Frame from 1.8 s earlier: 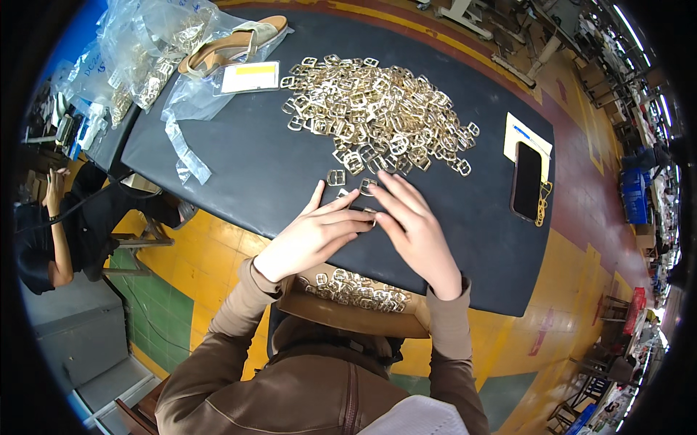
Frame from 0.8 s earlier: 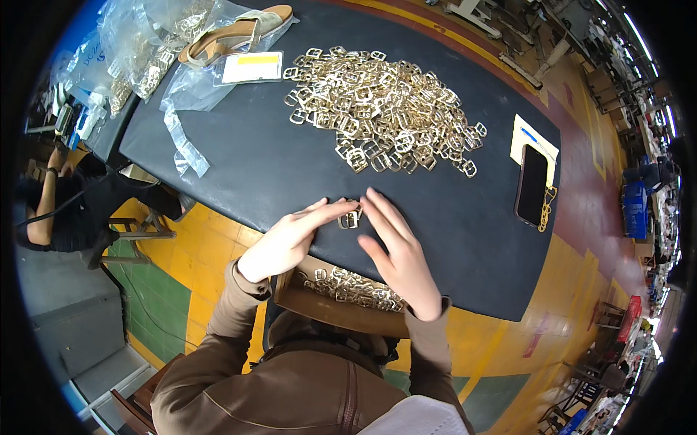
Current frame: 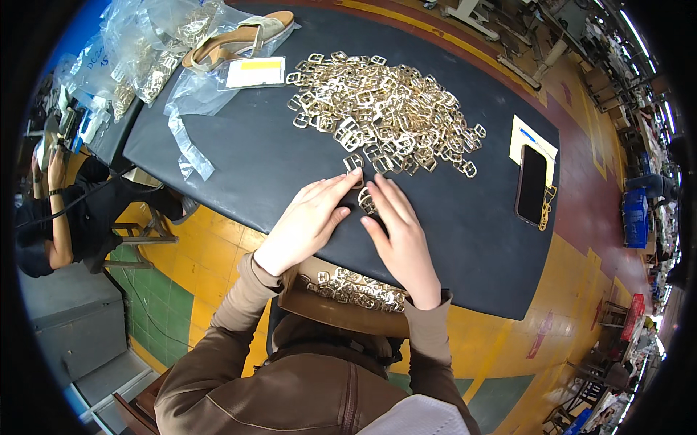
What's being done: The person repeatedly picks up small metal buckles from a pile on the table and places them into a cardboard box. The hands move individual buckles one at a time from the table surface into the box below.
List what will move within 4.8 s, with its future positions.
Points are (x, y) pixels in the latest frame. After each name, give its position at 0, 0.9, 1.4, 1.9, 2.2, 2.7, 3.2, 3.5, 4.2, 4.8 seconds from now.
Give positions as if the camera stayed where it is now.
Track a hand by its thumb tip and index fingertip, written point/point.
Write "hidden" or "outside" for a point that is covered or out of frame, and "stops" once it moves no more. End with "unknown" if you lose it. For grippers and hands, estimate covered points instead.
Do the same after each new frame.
gold metal buckle: hidden hidden (362, 175) (362, 175) (374, 190) (372, 220) hidden hidden hidden hidden
gold metal buckle: hidden hidden (363, 203) (344, 214) (345, 217) (355, 221) hidden hidden hidden hidden
gold metal buckle: hidden hidden (391, 205) (355, 205) (373, 234) hidden hidden hidden hidden hidden
gold metal buckle: hidden hidden (385, 172) (385, 172) (385, 172) (385, 172) (384, 172) (385, 212) hidden hidden
gold metal buckle: hidden hidden hidden hidden hidden hidden hidden (382, 150) (388, 180) (384, 207)
gold metal buckle: hidden hidden hidden hidden hidden hidden hidden hidden (412, 172) (402, 202)
left hand: (342, 212)/(358, 174) (326, 179)/(324, 134) (368, 246)/(390, 210) (329, 212)/(345, 168) (344, 218)/(354, 171) (350, 227)/(373, 200) (372, 192)/(383, 159) (365, 227)/(377, 191) (376, 224)/(388, 193) (368, 220)/(383, 194)
right hand: (365, 223)/(369, 191) (336, 259)/(331, 230) (404, 260)/(402, 237) (360, 230)/(359, 194) (374, 235)/(372, 213) (364, 316)/(349, 301) (338, 306)/(328, 278) (392, 240)/(393, 214) (396, 300)/(388, 277) (404, 225)/(411, 202)

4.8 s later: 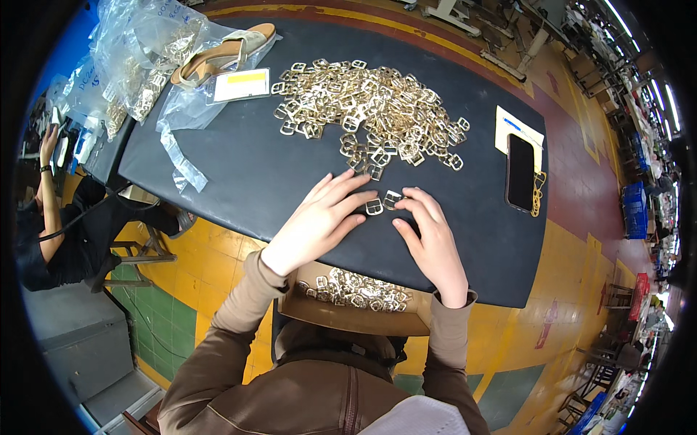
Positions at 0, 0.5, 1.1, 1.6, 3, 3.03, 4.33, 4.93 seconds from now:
gold metal buckle: hidden (359, 162) (362, 164) (338, 204) hidden hidden hidden hidden
left hand: (360, 220)/(372, 193) (362, 217)/(379, 191) (355, 184)/(369, 156) (326, 213)/(345, 181) (355, 239)/(375, 212) (350, 234)/(369, 209) (366, 213)/(378, 205) (344, 151)/(352, 114)
right hand: (395, 222)/(400, 200) (374, 307)/(362, 283) (357, 305)/(347, 281) (354, 220)/(353, 190) (380, 211)/(380, 185) (374, 214)/(374, 186) (391, 245)/(389, 219) (374, 306)/(363, 287)

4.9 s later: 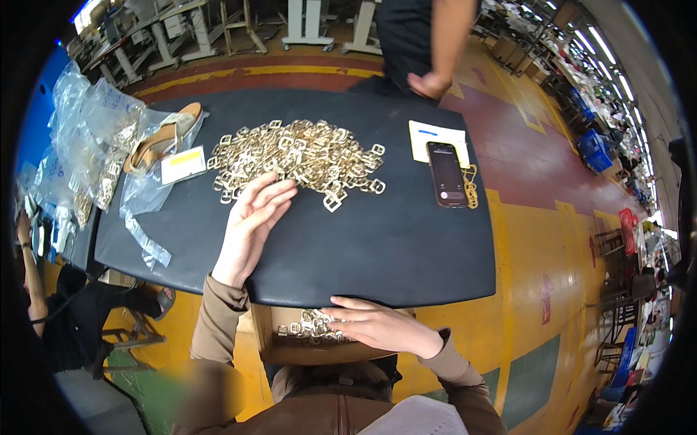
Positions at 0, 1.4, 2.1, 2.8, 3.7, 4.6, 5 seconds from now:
left hand: (272, 206)/(273, 172) (316, 226)/(309, 231) (315, 219)/(307, 226) (297, 210)/(291, 221) (295, 214)/(293, 218) (293, 220)/(294, 217) (292, 222)/(294, 217)
right hand: (345, 335)/(329, 321) (443, 199)/(459, 163) (425, 194)/(455, 173) (413, 226)/(434, 183) (429, 219)/(437, 188) stops

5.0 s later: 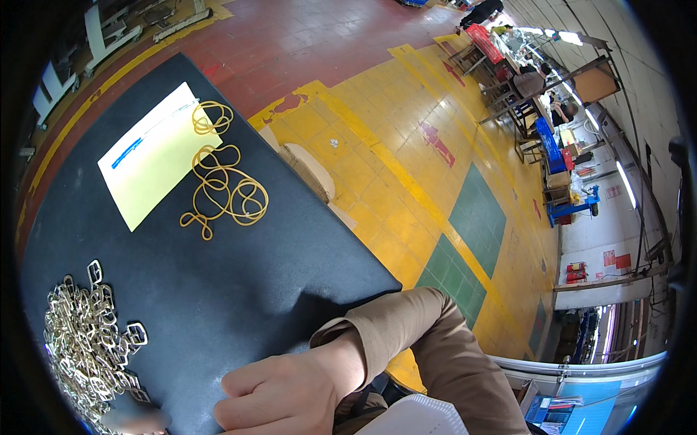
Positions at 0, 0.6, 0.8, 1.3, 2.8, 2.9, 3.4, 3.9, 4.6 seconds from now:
left hand: (150, 376)/(145, 372) (153, 380)/(145, 370) (153, 381)/(145, 370) (155, 379)/(144, 363) (163, 390)/(144, 360) (163, 391)/(143, 360) (152, 389)/(137, 354) (146, 391)/(140, 353) (126, 394)/(115, 359)

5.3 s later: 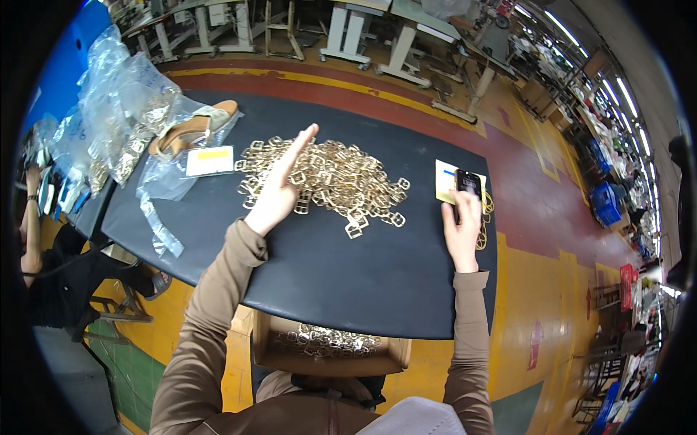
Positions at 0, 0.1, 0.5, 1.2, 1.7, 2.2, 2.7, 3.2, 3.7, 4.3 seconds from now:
gold metal buckle: (354, 229) (354, 229) (374, 243) hidden hidden hidden hidden hidden hidden hidden
gold metal buckle: hidden hidden hidden (346, 232) (340, 251) hidden hidden hidden hidden hidden
gold metal buckle: hidden hidden hidden hidden hidden (344, 224) (329, 246) hidden hidden hidden
left hand: (290, 193)/(314, 128) (298, 200)/(312, 127) (347, 253)/(360, 227) (336, 240)/(355, 216) (319, 240)/(341, 237) (327, 244)/(341, 218) (335, 284)/(342, 261) (325, 246)/(327, 217) (310, 229)/(315, 204) (329, 272)/(335, 256)
right hand: (447, 205)/(452, 190) (418, 213)/(423, 192) (384, 255)/(380, 237) (350, 305)/(345, 280) (358, 292)/(347, 270) (338, 305)/(325, 279) (356, 296)/(343, 274) (336, 353)/(317, 328) (313, 302)/(298, 275) (367, 248)/(361, 228)

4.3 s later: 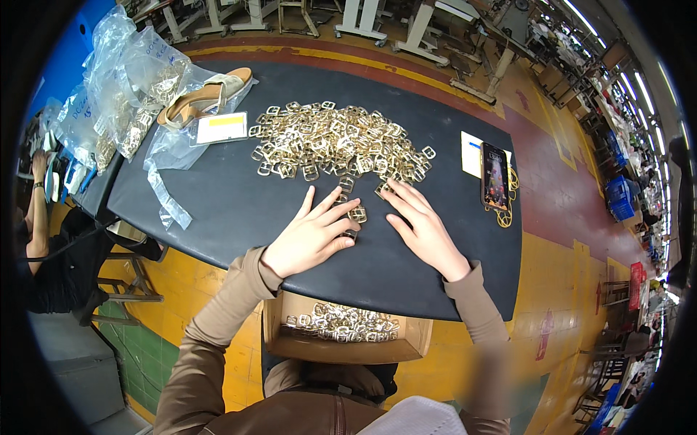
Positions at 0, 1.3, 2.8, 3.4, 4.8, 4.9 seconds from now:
gold metal buckle: (357, 214) (352, 249) hidden hidden hidden hidden
gold metal buckle: hidden hidden (331, 177) (321, 212) hidden hidden
left hand: (348, 245)/(355, 228) (338, 250)/(355, 218) (327, 207)/(329, 173) (316, 247)/(321, 219) (328, 235)/(333, 201) (333, 243)/(339, 209)
right hand: (390, 219)/(383, 198) (381, 320)/(357, 305) (363, 335)/(344, 323) (346, 237)/(333, 215) (367, 290)/(351, 272) (371, 270)/(357, 249)

